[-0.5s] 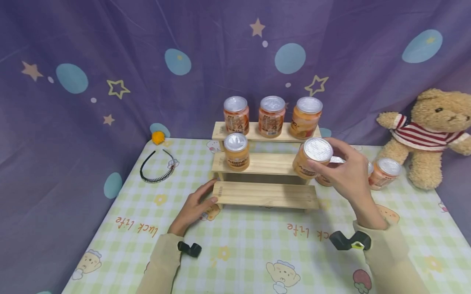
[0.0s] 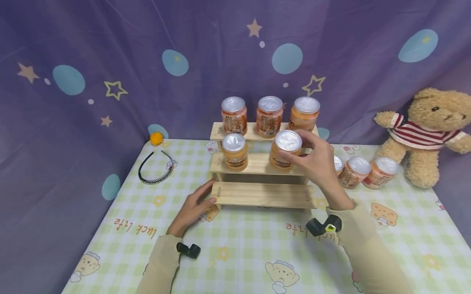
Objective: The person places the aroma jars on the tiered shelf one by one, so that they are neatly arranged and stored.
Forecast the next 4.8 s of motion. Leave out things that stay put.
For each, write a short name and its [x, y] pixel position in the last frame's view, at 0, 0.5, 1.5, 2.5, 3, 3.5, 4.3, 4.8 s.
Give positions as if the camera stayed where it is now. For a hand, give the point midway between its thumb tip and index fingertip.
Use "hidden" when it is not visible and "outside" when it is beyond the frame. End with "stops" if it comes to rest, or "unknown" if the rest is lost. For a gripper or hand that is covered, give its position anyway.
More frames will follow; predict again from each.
small orange jar with silver lid: [286, 149] [271, 150] [267, 152] stops
right hand: [280, 143] [264, 144] [261, 144] [320, 149] [359, 154] [395, 157] [388, 167] [381, 167]

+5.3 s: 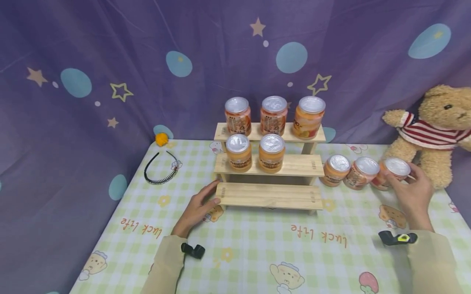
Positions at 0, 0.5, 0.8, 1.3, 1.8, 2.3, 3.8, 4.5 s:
peach-orange jar with red label patch: [392, 173] [402, 175] [412, 169] [412, 162] [389, 156] [346, 158] [309, 153] [309, 154]
right hand: [391, 167] [405, 167] [412, 162] [410, 154] [388, 147] [344, 149] [304, 146] [336, 141]

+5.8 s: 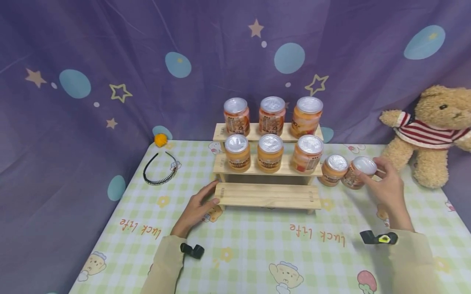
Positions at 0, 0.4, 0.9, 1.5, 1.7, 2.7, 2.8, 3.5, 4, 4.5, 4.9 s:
pinkish patterned jar with silver lid: [359, 172] [360, 173] [361, 173] [373, 172] [376, 170] [355, 171] [348, 172] [294, 184] [264, 187] [251, 188] [251, 188]
right hand: [360, 165] [356, 167] [358, 166] [372, 165] [374, 163] [354, 164] [347, 167] [288, 180] [258, 182] [245, 184] [245, 184]

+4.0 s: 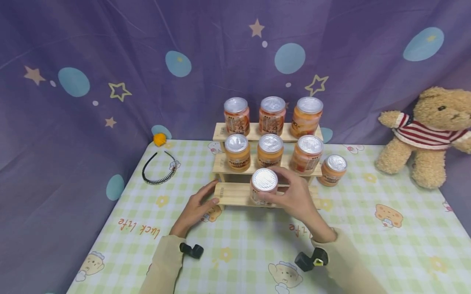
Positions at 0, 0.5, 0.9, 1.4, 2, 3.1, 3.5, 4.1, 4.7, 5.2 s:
pinkish patterned jar with silver lid: [263, 187] [250, 188] stops
small orange jar with silver lid: [333, 170] [333, 170] [333, 170] [333, 170] [333, 170] [333, 170] [334, 170] [334, 170] [336, 171] [346, 170]
right hand: [258, 182] [245, 184] [245, 184] [245, 184] [265, 186] [340, 163] [335, 162] [329, 163] [331, 164] [342, 164]

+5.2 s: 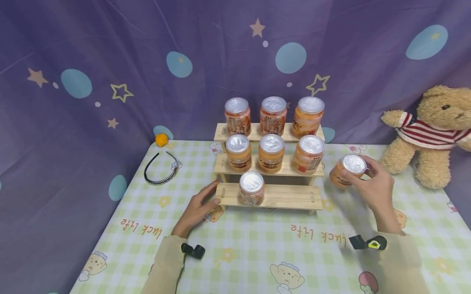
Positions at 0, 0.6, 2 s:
small orange jar with silver lid: [348, 171] [351, 172] [293, 188]
right hand: [345, 164] [348, 166] [286, 185]

